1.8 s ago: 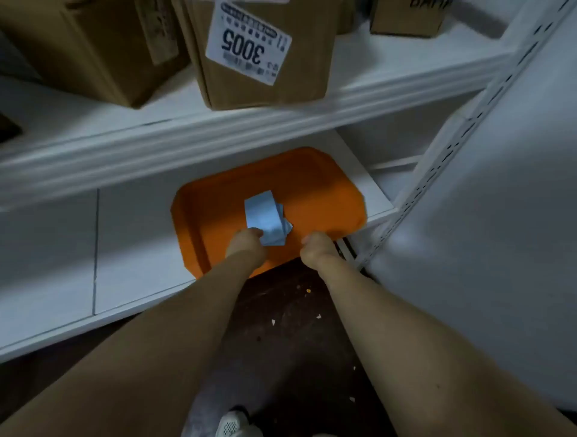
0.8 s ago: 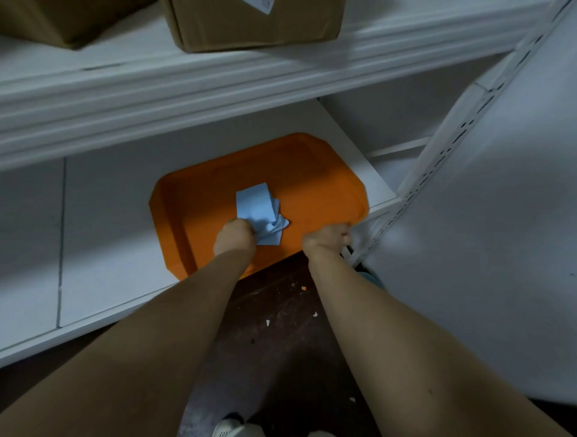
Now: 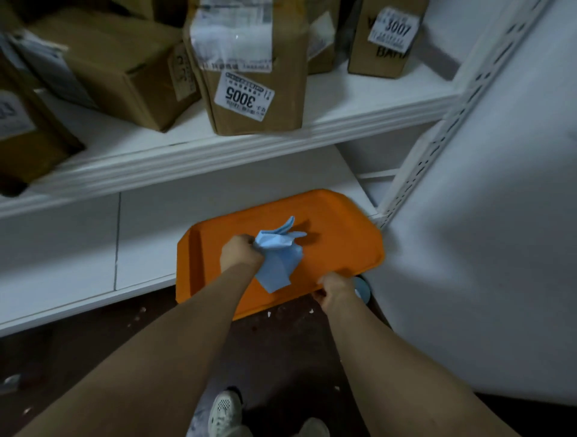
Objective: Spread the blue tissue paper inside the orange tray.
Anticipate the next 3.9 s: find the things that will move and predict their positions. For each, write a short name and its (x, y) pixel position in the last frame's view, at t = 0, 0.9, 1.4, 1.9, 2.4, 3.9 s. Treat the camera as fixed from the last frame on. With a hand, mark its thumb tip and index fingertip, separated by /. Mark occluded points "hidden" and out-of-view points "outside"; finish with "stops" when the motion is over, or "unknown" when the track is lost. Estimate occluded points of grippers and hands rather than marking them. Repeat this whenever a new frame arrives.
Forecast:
orange plastic tray: (280, 252) (343, 398) hidden hidden outside outside
blue tissue paper: (279, 255) (320, 388) hidden hidden outside outside
left hand: (255, 252)/(252, 242) outside/(288, 340) unknown
right hand: (317, 283)/(317, 271) outside unknown

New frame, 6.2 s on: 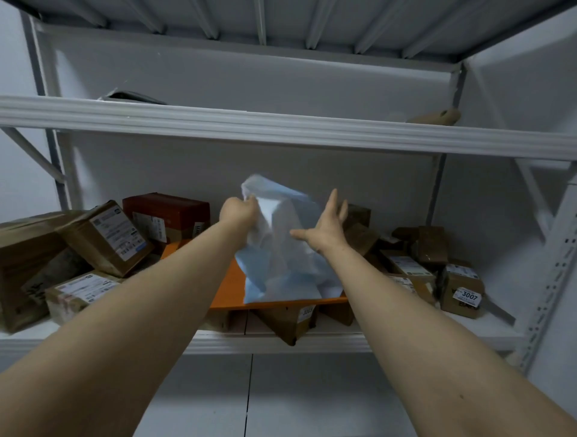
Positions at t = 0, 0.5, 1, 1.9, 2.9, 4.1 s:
blue tissue paper: (283, 243) (262, 247) (252, 252) (262, 265) (255, 250) (257, 269)
right hand: (292, 232)/(337, 191) (313, 246)/(313, 245) (288, 210)/(282, 189) (333, 284)/(315, 277) (282, 278)/(277, 278) (299, 288)/(307, 295)

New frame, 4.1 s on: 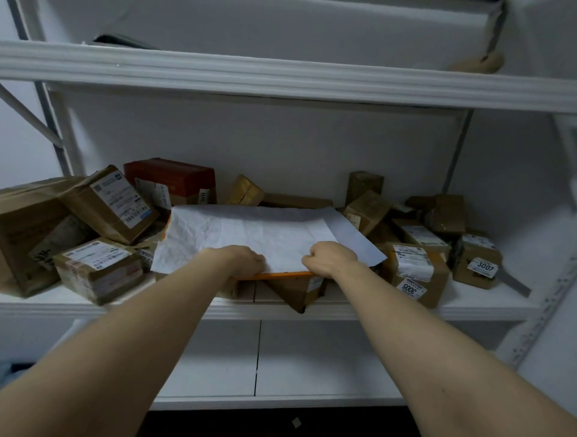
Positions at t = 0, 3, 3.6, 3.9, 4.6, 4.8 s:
blue tissue paper: (266, 238) (278, 250) (274, 237) (272, 240) (267, 239) (265, 241)
left hand: (263, 259)/(259, 256) (218, 218)/(207, 215) (173, 237)/(170, 245) (183, 240)/(176, 242) (185, 238)/(175, 243) (182, 243)/(174, 247)
right hand: (310, 257)/(318, 265) (227, 224)/(222, 225) (186, 250)/(192, 248) (191, 241)/(189, 243) (187, 241)/(196, 243) (262, 226)/(260, 231)

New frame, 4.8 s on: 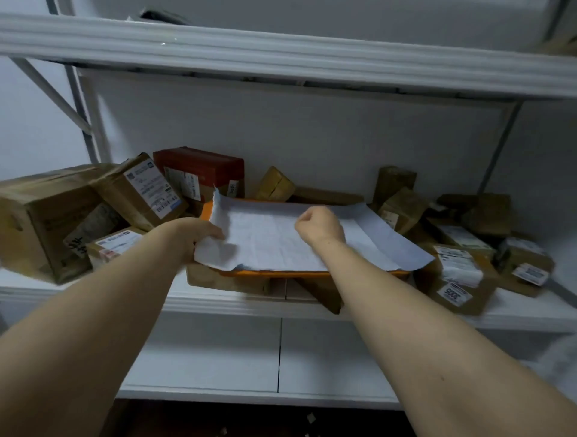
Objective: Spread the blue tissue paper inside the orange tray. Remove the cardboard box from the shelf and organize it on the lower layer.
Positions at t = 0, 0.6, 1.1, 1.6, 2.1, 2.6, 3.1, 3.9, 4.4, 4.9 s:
orange plastic tray: (305, 241) (311, 240) (312, 252) (320, 270) (291, 297) (272, 255) (289, 248) (304, 243) (289, 246) (289, 246)
blue tissue paper: (305, 237) (310, 235) (306, 245) (316, 259) (292, 283) (272, 246) (286, 242) (303, 238) (289, 239) (289, 239)
cardboard box labeled 3005: (457, 278) (457, 278) (457, 278) (457, 278) (457, 278) (457, 278) (457, 278) (457, 278) (457, 278) (439, 278)
left hand: (221, 236)/(210, 240) (230, 247)/(215, 243) (227, 271)/(201, 265) (216, 288)/(196, 283) (141, 323)/(137, 318) (169, 285)/(161, 279) (233, 262)/(214, 268) (260, 237)/(235, 262) (427, 228)/(416, 210) (452, 264)/(440, 271)
right hand: (303, 222)/(300, 226) (360, 261)/(381, 268) (377, 292)/(384, 278) (399, 326)/(404, 303) (370, 377)/(375, 343) (324, 284)/(339, 272) (339, 270)/(345, 268) (361, 269)/(362, 269) (462, 274)/(454, 271) (504, 269)/(496, 277)

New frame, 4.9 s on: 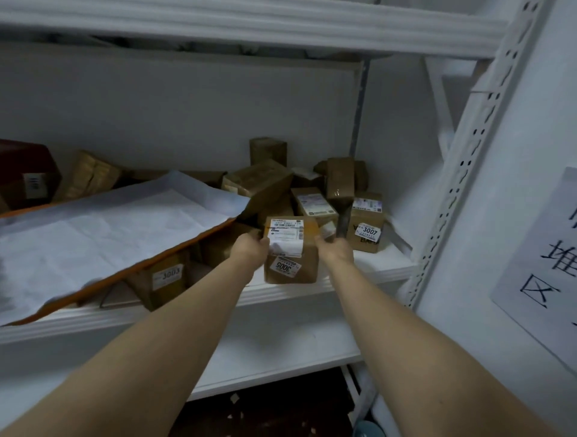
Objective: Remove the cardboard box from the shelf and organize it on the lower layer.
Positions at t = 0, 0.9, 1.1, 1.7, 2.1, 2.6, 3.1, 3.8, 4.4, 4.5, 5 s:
cardboard box labeled 3005: (291, 250) (291, 258) (282, 259) (289, 247) (289, 241) (287, 242) (300, 238) (300, 249) (349, 311) (355, 324) (350, 350)
left hand: (265, 238)/(262, 247) (257, 226)/(271, 253) (263, 234)/(268, 259) (288, 258)/(251, 213) (261, 213)/(255, 240) (291, 263)/(241, 217) (288, 275)/(263, 229) (296, 285)/(250, 218) (332, 282)/(336, 304) (339, 298)/(345, 323) (366, 347)/(353, 364)
right hand: (318, 235)/(319, 243) (315, 284)/(322, 254) (311, 296)/(310, 261) (282, 260)/(315, 241) (274, 275)/(339, 219) (284, 258)/(319, 238) (292, 254)/(348, 238) (305, 251)/(331, 248) (384, 298)/(369, 306) (398, 305)/(374, 318) (355, 344)/(352, 361)

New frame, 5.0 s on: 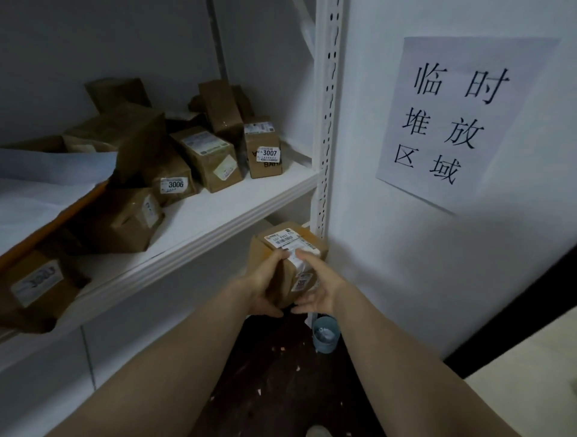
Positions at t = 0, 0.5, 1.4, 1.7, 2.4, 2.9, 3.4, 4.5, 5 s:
cardboard box labeled 3005: (288, 263) (287, 250) stops
narrow cardboard box labeled 3007: (262, 148) (262, 148) (262, 148) (262, 148) (262, 148) (260, 141) (274, 137) (208, 133) (192, 146)
left hand: (300, 251)/(294, 273) (286, 251)/(287, 252) (293, 250)/(290, 256) (307, 241)/(311, 244) (232, 154)/(241, 157) (221, 138)/(228, 138) (228, 144)/(237, 147) (205, 131)/(211, 150) (181, 133)/(196, 154)
right hand: (289, 255)/(293, 272) (281, 245)/(292, 253) (298, 245)/(298, 245) (309, 236)/(308, 238) (263, 149)/(269, 144) (241, 142)/(270, 122) (263, 134)/(293, 116) (240, 135)/(229, 139) (212, 128)/(214, 143)

